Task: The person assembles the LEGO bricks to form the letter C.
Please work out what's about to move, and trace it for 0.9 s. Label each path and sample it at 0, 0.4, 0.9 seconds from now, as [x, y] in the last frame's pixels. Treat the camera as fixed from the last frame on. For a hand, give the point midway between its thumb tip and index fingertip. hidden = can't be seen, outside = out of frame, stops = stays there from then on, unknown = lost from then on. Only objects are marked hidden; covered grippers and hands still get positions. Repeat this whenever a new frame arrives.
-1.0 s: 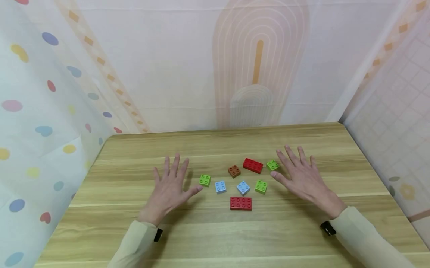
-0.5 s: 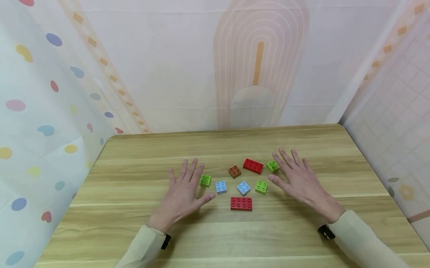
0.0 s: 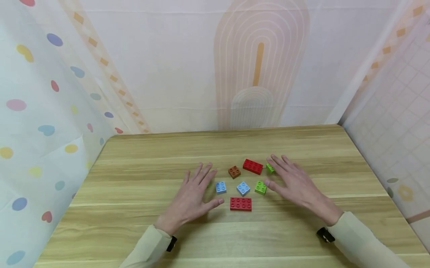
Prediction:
left hand: [210, 184] [217, 189] [226, 196]
right hand: [256, 169] [253, 174] [249, 181]

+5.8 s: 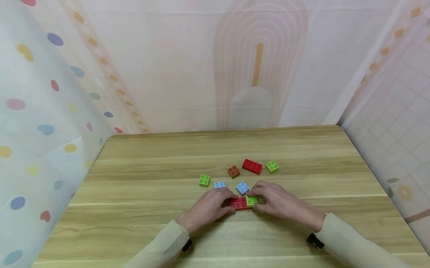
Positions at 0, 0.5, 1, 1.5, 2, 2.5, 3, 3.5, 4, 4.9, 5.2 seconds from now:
lime green square brick: [204, 180] [204, 180] [204, 180] [204, 180] [204, 180] [205, 180] [204, 180] [205, 179] [213, 185] [230, 200] [231, 200]
left hand: [227, 203] [224, 203] [207, 187] [199, 180] [195, 178] [195, 180] [195, 179] [195, 179] [204, 185] [221, 200] [224, 198]

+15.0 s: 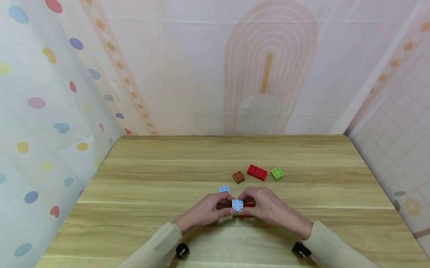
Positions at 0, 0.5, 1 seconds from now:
left hand: [226, 206] [225, 204] [216, 188]

